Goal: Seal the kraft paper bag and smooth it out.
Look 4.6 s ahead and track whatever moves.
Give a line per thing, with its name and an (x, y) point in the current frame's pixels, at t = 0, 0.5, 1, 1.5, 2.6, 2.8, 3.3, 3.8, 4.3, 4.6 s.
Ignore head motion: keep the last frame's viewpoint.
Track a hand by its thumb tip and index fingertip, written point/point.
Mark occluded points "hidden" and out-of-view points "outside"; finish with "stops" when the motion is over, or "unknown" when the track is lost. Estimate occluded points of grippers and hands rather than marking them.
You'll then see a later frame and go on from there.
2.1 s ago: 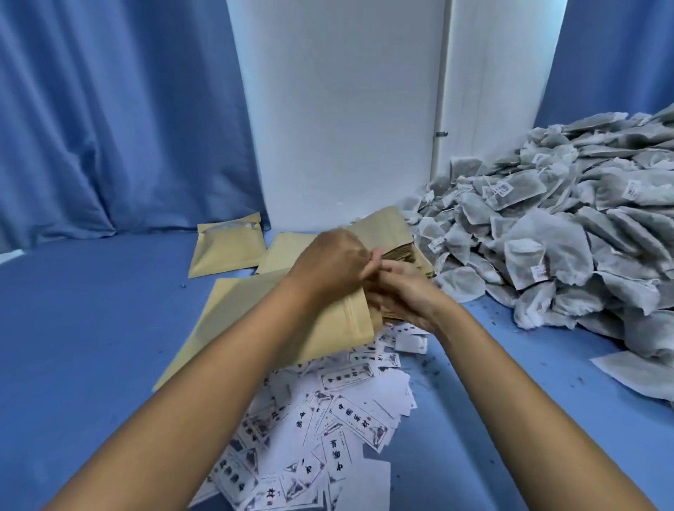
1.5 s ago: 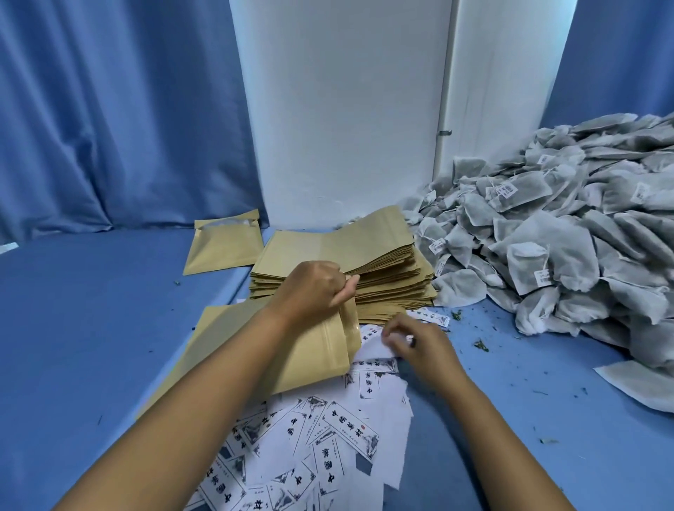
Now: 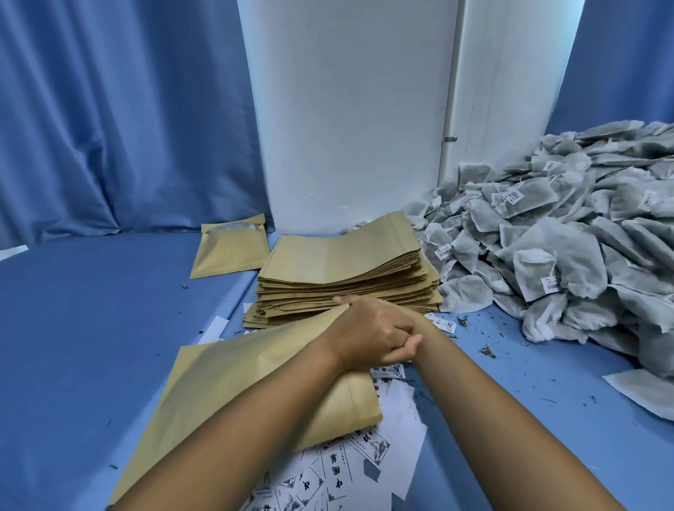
kraft paper bag: (253, 395) (272, 241) (354, 281) (353, 283) (353, 284) (355, 285) (353, 286) (358, 286) (374, 289) (380, 267)
left hand: (414, 324)/(392, 343) (387, 254)/(377, 226) (356, 318)/(358, 322) (348, 329)/(348, 326) (354, 328)/(354, 327) (366, 337)/(363, 333) (370, 344)/(369, 341) (367, 346)/(363, 351) (375, 350)/(371, 348) (352, 321)/(357, 325)

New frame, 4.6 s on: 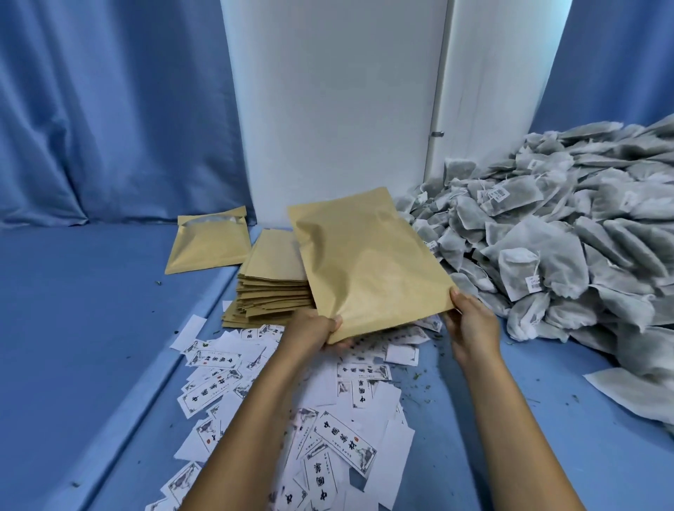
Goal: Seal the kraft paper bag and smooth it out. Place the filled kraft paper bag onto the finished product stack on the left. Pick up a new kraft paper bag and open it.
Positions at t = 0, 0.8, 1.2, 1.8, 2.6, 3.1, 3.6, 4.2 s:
kraft paper bag: (366, 263) (208, 239) (189, 259) stops
kraft paper bag with window: (278, 256) (278, 256) (297, 235) (299, 316) (356, 395) (372, 392) (378, 388) (367, 373)
left hand: (338, 321)/(343, 326) (134, 224)/(100, 219) (204, 277)/(201, 286) (235, 311)/(225, 295) (434, 328)/(414, 340) (434, 327)/(419, 338) (436, 331)/(425, 343) (440, 330)/(451, 324)
right hand: (449, 292)/(445, 291) (245, 241)/(256, 224) (316, 277)/(308, 278) (386, 305)/(393, 299) (428, 336)/(401, 341) (433, 337)/(411, 331) (439, 338)/(416, 336) (435, 343)/(431, 357)

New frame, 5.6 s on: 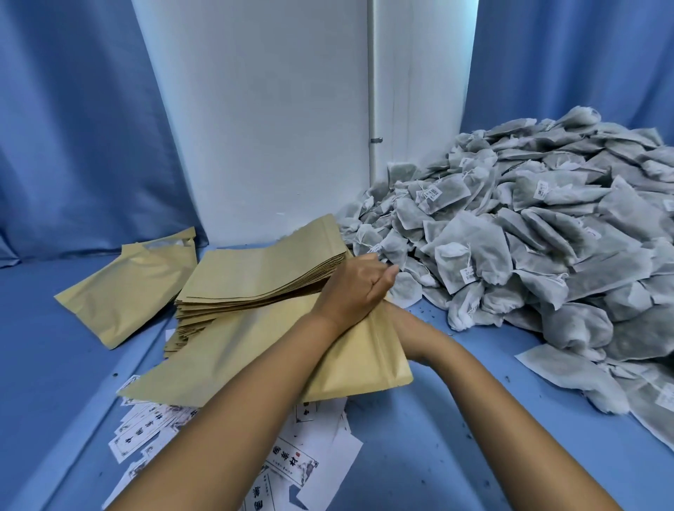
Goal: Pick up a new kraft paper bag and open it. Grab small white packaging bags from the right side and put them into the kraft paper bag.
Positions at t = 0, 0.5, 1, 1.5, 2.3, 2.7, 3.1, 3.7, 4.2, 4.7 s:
kraft paper bag with window: (274, 353) (312, 346) (368, 354) (391, 365) (384, 363) (380, 362) (368, 354) (375, 357) (370, 362) (387, 371)
small white sachet: (464, 307) (464, 307) (464, 307) (474, 285) (466, 296) (453, 287) hidden hidden hidden hidden
small white sachet: hidden hidden hidden hidden (538, 305) (538, 305) (538, 305) (499, 301) (515, 284) hidden
left hand: (391, 258)/(375, 289) (448, 279)/(409, 294) (463, 263)/(428, 280) (467, 269)/(438, 289) (446, 250)/(426, 281) (438, 247)/(421, 280) (450, 256)/(428, 286) (453, 261)/(438, 289) (445, 263)/(433, 289) (468, 262)/(447, 291)

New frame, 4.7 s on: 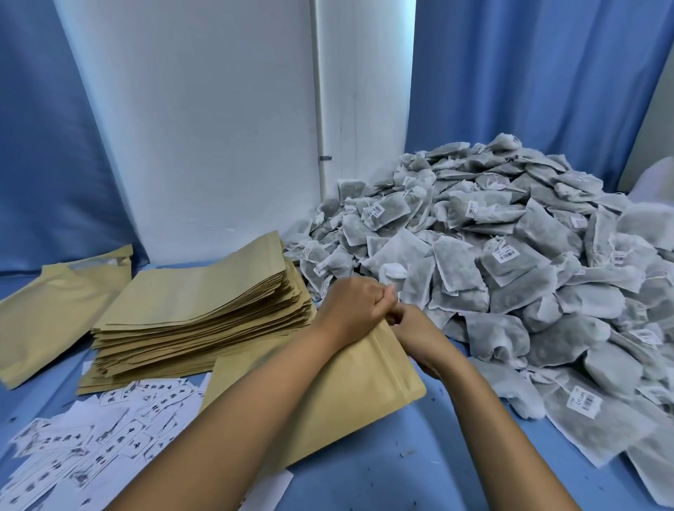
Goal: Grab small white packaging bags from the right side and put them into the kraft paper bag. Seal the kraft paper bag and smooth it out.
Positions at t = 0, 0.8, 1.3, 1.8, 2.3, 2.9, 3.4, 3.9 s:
kraft paper bag with window: (316, 395) (325, 388) (227, 355) (89, 447) (103, 464) (116, 428) (140, 436) (214, 265)
small white sachet: (496, 337) (460, 309) hidden hidden hidden hidden hidden hidden
left hand: (392, 281)/(378, 309) (414, 293)/(388, 316) (398, 255)/(359, 282) (206, 317)/(174, 339) (209, 335)/(180, 359) (212, 304)/(195, 338) (245, 311)/(229, 342) (194, 312)/(146, 315)
right hand: (367, 321)/(360, 318) (463, 316)/(471, 300) unknown

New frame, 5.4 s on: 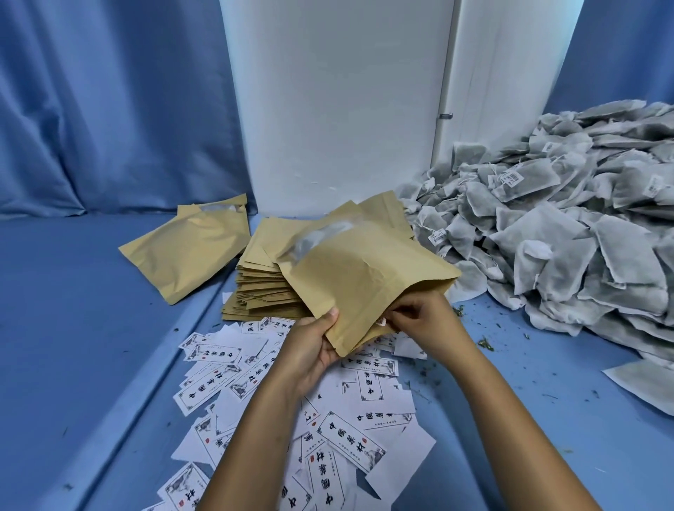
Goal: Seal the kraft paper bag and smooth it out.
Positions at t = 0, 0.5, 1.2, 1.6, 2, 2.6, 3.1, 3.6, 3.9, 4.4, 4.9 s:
left hand: (340, 311)/(352, 315) (349, 317)/(362, 322) (381, 334)/(380, 331) (372, 332)/(377, 333) (369, 331)/(364, 331) (370, 348)/(365, 346) (369, 348)/(367, 344) (373, 346)/(372, 342) (373, 345)/(371, 341) (378, 349)/(376, 345) (382, 350)/(378, 351)
right hand: (392, 316)/(380, 321) (356, 316)/(354, 318) (449, 278)/(433, 290) (402, 315)/(397, 319) (392, 315)/(391, 307) (446, 297)/(448, 300) (434, 305)/(434, 314) (418, 314)/(425, 327) (405, 324)/(411, 335) (402, 326)/(409, 336) (386, 338)/(393, 334)

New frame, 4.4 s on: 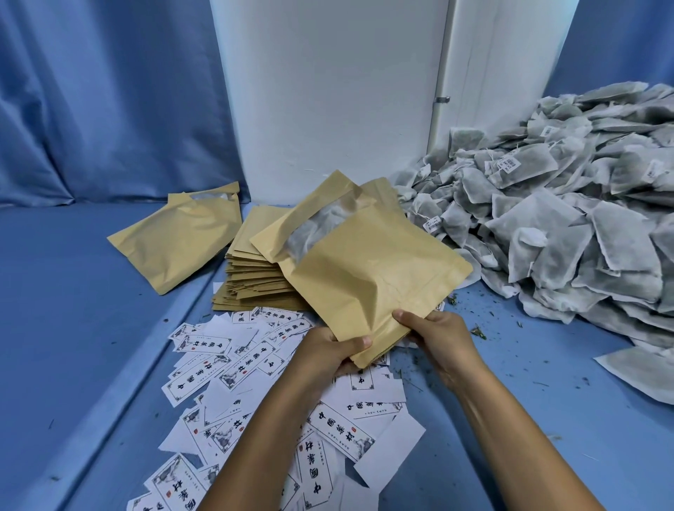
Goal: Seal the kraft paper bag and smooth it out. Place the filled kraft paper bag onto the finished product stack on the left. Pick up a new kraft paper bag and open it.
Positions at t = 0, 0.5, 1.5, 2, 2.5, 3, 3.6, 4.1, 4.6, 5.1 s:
kraft paper bag with window: (358, 263) (358, 264) (366, 249) (315, 220) (170, 210) (168, 236) stops
kraft paper bag: (251, 228) (251, 228) (251, 228) (251, 228) (251, 228) (316, 224) (324, 301) (290, 335) (303, 350) (304, 356)
left hand: (369, 339)/(368, 335) (373, 340)/(369, 340) (333, 319)/(334, 329) (251, 279)/(263, 283) (46, 236)/(76, 236) (187, 283)/(198, 292) (238, 310)/(231, 306) (429, 323)/(401, 311) (418, 330)/(404, 341) (406, 320)/(396, 333)
right hand: (394, 315)/(401, 325) (378, 327)/(385, 324) (424, 303)/(427, 309) (373, 257)/(366, 256) (183, 236)/(183, 226) (322, 266)/(311, 266) (396, 287)/(425, 286) (397, 323)/(382, 316) (434, 301)/(389, 317) (411, 323)/(394, 330)

